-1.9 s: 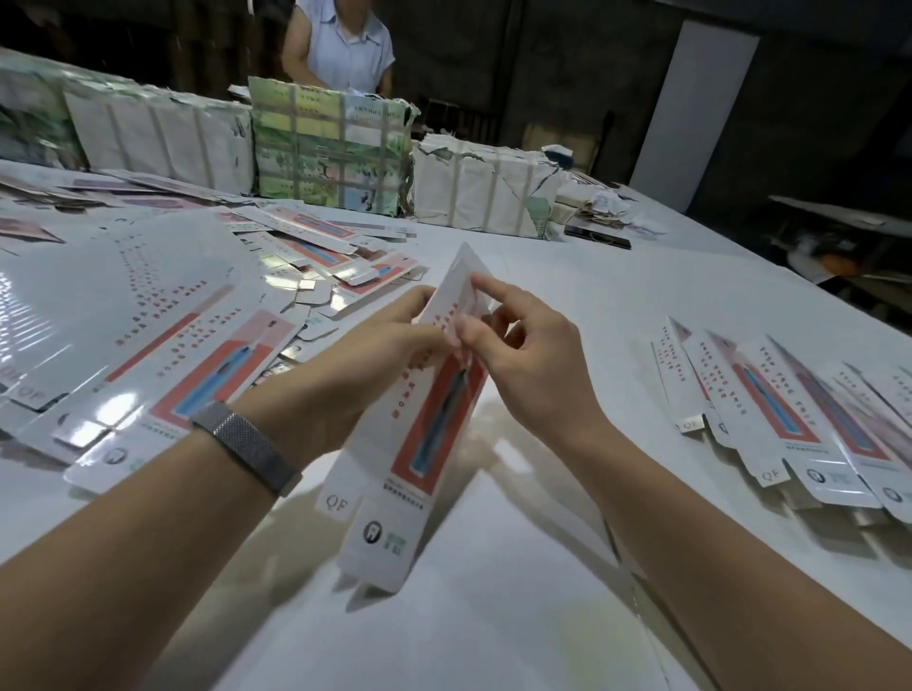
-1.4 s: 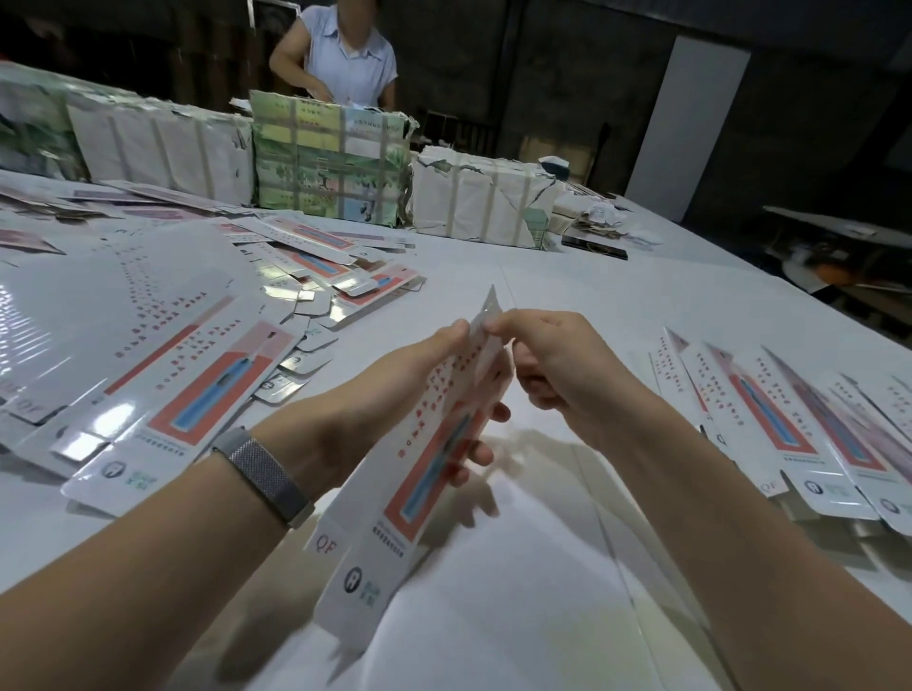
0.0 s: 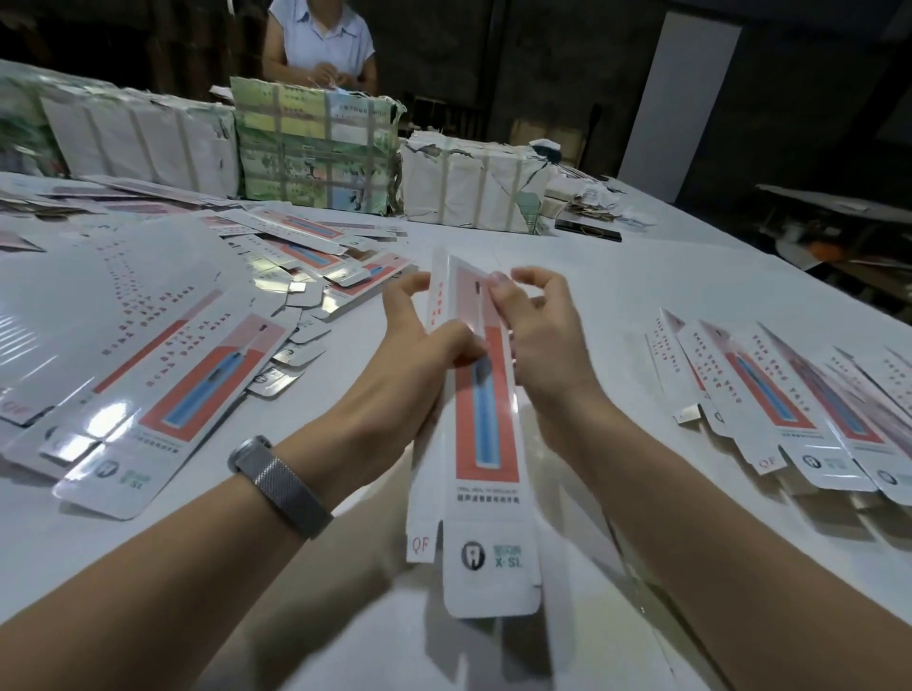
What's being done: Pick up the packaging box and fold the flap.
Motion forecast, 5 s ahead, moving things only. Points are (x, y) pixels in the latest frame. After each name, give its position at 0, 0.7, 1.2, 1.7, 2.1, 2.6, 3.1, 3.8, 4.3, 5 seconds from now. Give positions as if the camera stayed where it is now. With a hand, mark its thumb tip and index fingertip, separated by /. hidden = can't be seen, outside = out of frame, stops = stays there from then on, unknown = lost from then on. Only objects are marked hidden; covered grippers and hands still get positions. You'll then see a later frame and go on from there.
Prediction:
white and red toothbrush box: (482, 427) (464, 435) (473, 445) (468, 460) (464, 465) (459, 465) (452, 465) (468, 454) (613, 344) (826, 368)
left hand: (476, 346)/(451, 282) (478, 346)/(464, 278) (481, 322)/(461, 280) (487, 336)/(472, 290) (492, 345)/(474, 278) (495, 350)/(483, 275) (480, 351)/(476, 292) (474, 328)/(458, 284) (485, 350)/(470, 246) (445, 353)/(470, 343)
right hand: (494, 269)/(500, 278) (498, 281)/(479, 285) (497, 295)/(515, 255) (497, 279)/(489, 295) (487, 305)/(465, 295) (500, 299)/(475, 297) (493, 296)/(473, 308) (474, 295)/(455, 296) (561, 302)/(565, 265) (602, 287)/(591, 279)

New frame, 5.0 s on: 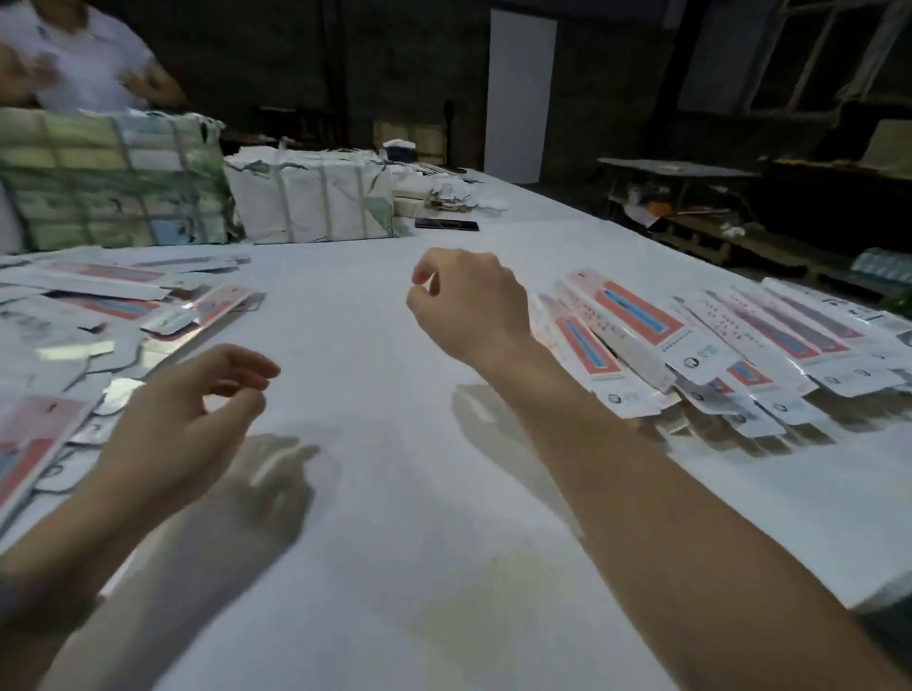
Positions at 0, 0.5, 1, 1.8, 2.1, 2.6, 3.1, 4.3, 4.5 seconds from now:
white and red toothbrush box: (26, 449) outside (99, 333) (259, 474) (247, 468) (222, 503) (218, 524) (231, 495) (228, 503)
left hand: (265, 390)/(288, 374) (83, 445)/(81, 421) (137, 306)/(153, 218) (306, 379)/(216, 296) (278, 390)/(275, 340) (223, 322)/(319, 364) (245, 328)/(339, 379) (265, 386)/(228, 299) (262, 390)/(240, 323)
right hand: (420, 287)/(411, 281) (260, 401)/(244, 411) (265, 329)/(263, 292) (284, 299)/(263, 286) (280, 329)/(277, 299) (268, 341)/(266, 319) (273, 345)/(291, 366) (265, 325)/(282, 295) (263, 329)/(264, 310)

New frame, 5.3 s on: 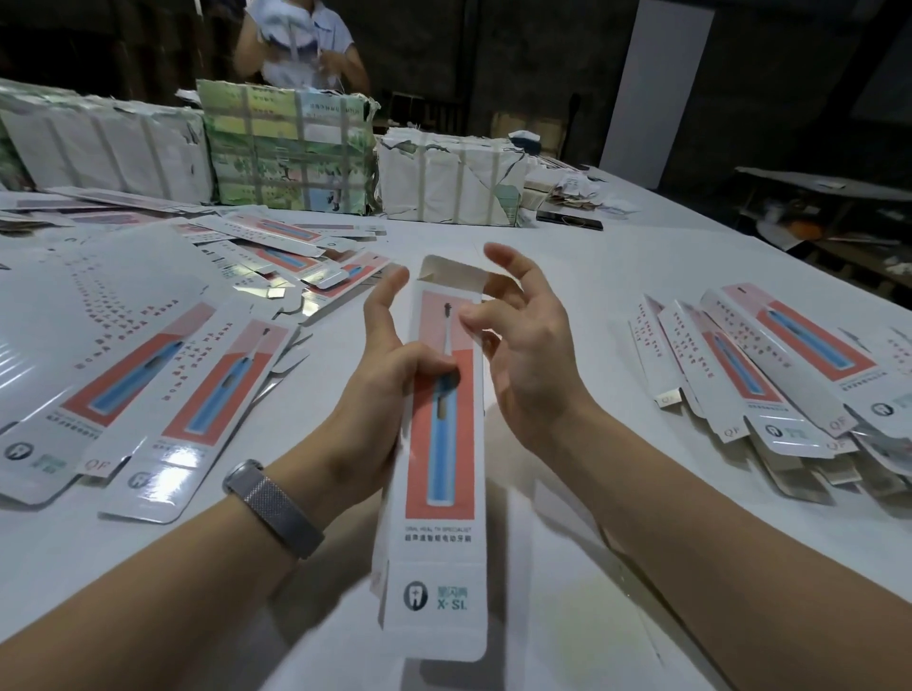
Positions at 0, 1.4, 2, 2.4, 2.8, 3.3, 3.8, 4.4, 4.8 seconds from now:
white and red toothbrush box: (442, 453) (432, 471) (438, 460) (456, 449) (504, 417) (750, 371) (772, 368) stops
white and red toothbrush box: (205, 406) (205, 406) (205, 406) (205, 406) (205, 406) (205, 406) (205, 406) (211, 338) (250, 354)
left hand: (455, 357)/(429, 263) (465, 391)/(470, 284) (446, 371)/(438, 284) (453, 360)/(423, 285) (447, 321)/(431, 285) (428, 362)/(460, 306) (404, 361)/(411, 316) (276, 369)/(275, 342) (290, 300)/(307, 248)
right hand: (465, 316)/(474, 254) (477, 297)/(455, 305) (451, 297)/(426, 285) (448, 286)/(441, 285) (424, 299)/(422, 260) (660, 302)/(684, 301) (559, 280)/(546, 277) (395, 391)/(376, 393) (404, 366)/(386, 362)

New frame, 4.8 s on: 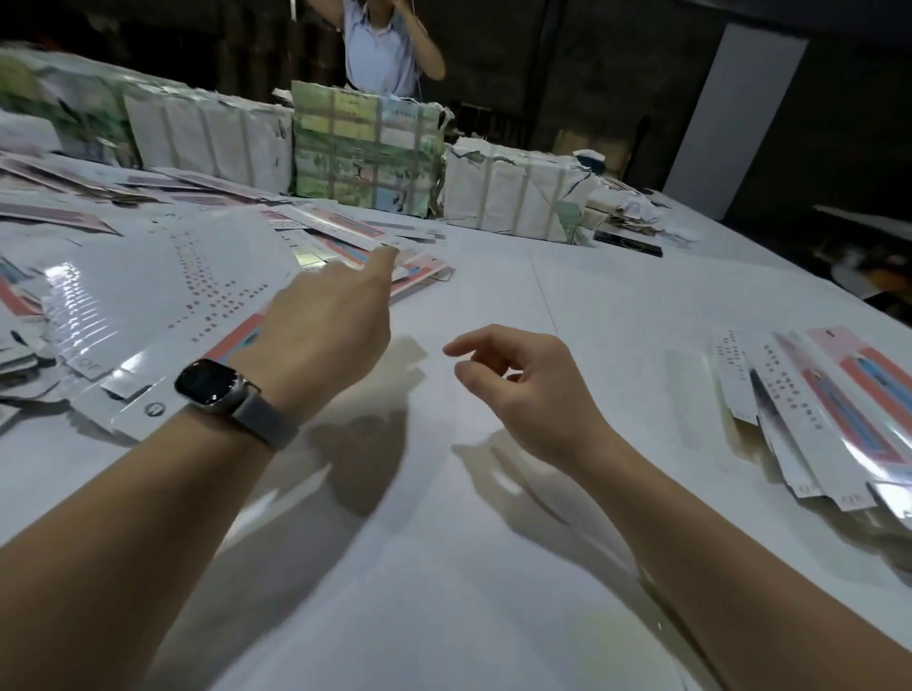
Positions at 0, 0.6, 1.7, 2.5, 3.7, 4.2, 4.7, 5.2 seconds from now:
white and red toothbrush box: (321, 335) (494, 397) (487, 415) (494, 415) (504, 437) (507, 451) (503, 460) (494, 462)
left hand: (361, 289)/(381, 244) (478, 270)/(557, 301) (491, 275)/(570, 331) (550, 372)/(543, 333) (503, 350)/(507, 271) (510, 354)/(502, 262) (524, 370)/(519, 265) (525, 378)/(535, 267)
right hand: (459, 365)/(444, 358) (521, 291)/(521, 248) (512, 276)/(539, 294) (541, 236)/(551, 253) (526, 310)/(517, 286) (542, 320)/(542, 269) (537, 305)/(509, 289) (554, 298)/(523, 299)

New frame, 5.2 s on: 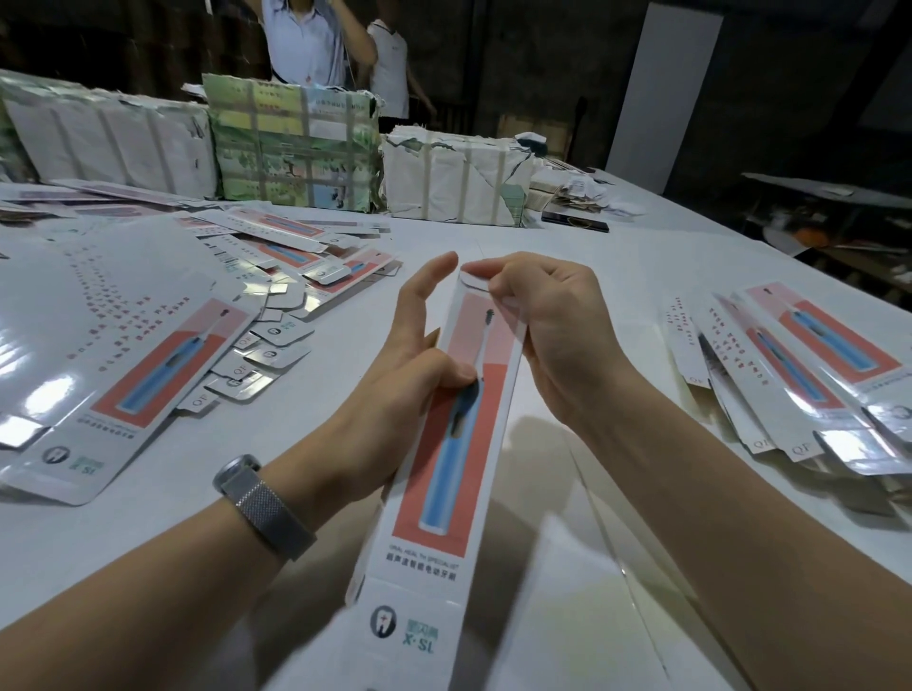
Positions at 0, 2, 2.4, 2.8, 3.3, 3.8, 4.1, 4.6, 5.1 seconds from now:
white and red toothbrush box: (447, 463) (752, 359) (678, 353) stops
white and red toothbrush box: (140, 389) (140, 389) (140, 389) (140, 389) (132, 384) (411, 379) (445, 371) (444, 396) (425, 408)
right hand: (495, 282)/(462, 286) (730, 302)/(743, 294) (681, 267)/(674, 251) (406, 363)/(405, 368) (403, 375)/(402, 383) (473, 270)/(489, 216) (489, 249)/(481, 213) (475, 265)/(484, 227) (471, 263)/(476, 269)

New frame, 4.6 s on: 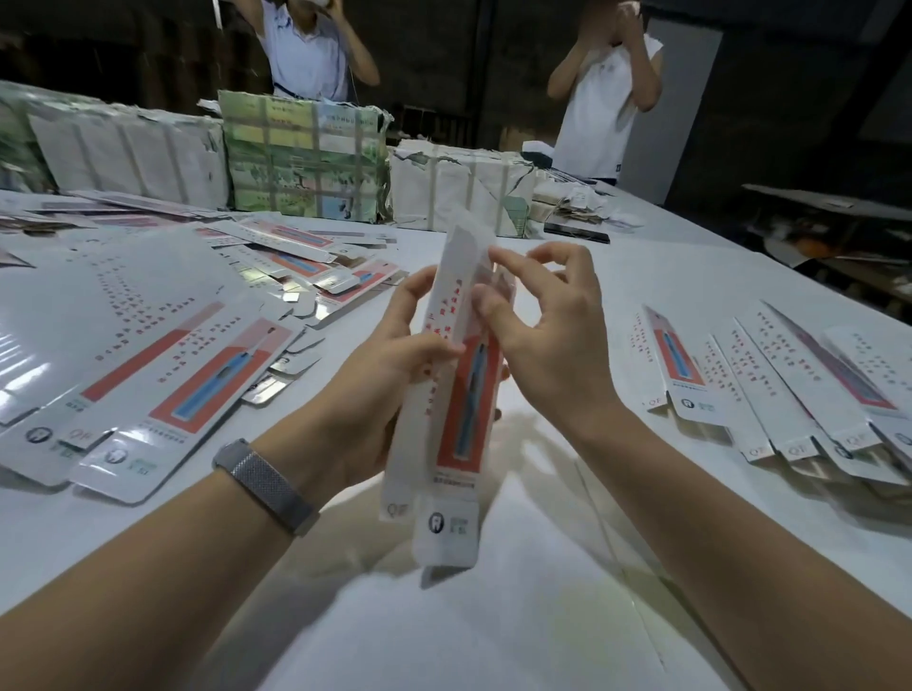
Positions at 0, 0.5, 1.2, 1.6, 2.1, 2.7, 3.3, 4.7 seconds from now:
white and red toothbrush box: (456, 399) (439, 410) (474, 416) (461, 420) (465, 415) (463, 425) (463, 439) (437, 458)
left hand: (460, 354)/(469, 275) (437, 289)/(503, 319) (480, 298)/(524, 364) (504, 382)/(464, 229) (482, 342)/(445, 254) (480, 330)/(444, 258) (480, 340)/(456, 276) (483, 376)/(472, 270)
right hand: (482, 277)/(490, 241) (478, 276)/(482, 281) (515, 258)/(521, 293) (498, 245)/(498, 280) (473, 272)/(480, 250) (470, 282)/(470, 252) (471, 292)/(471, 280) (491, 294)/(478, 293)

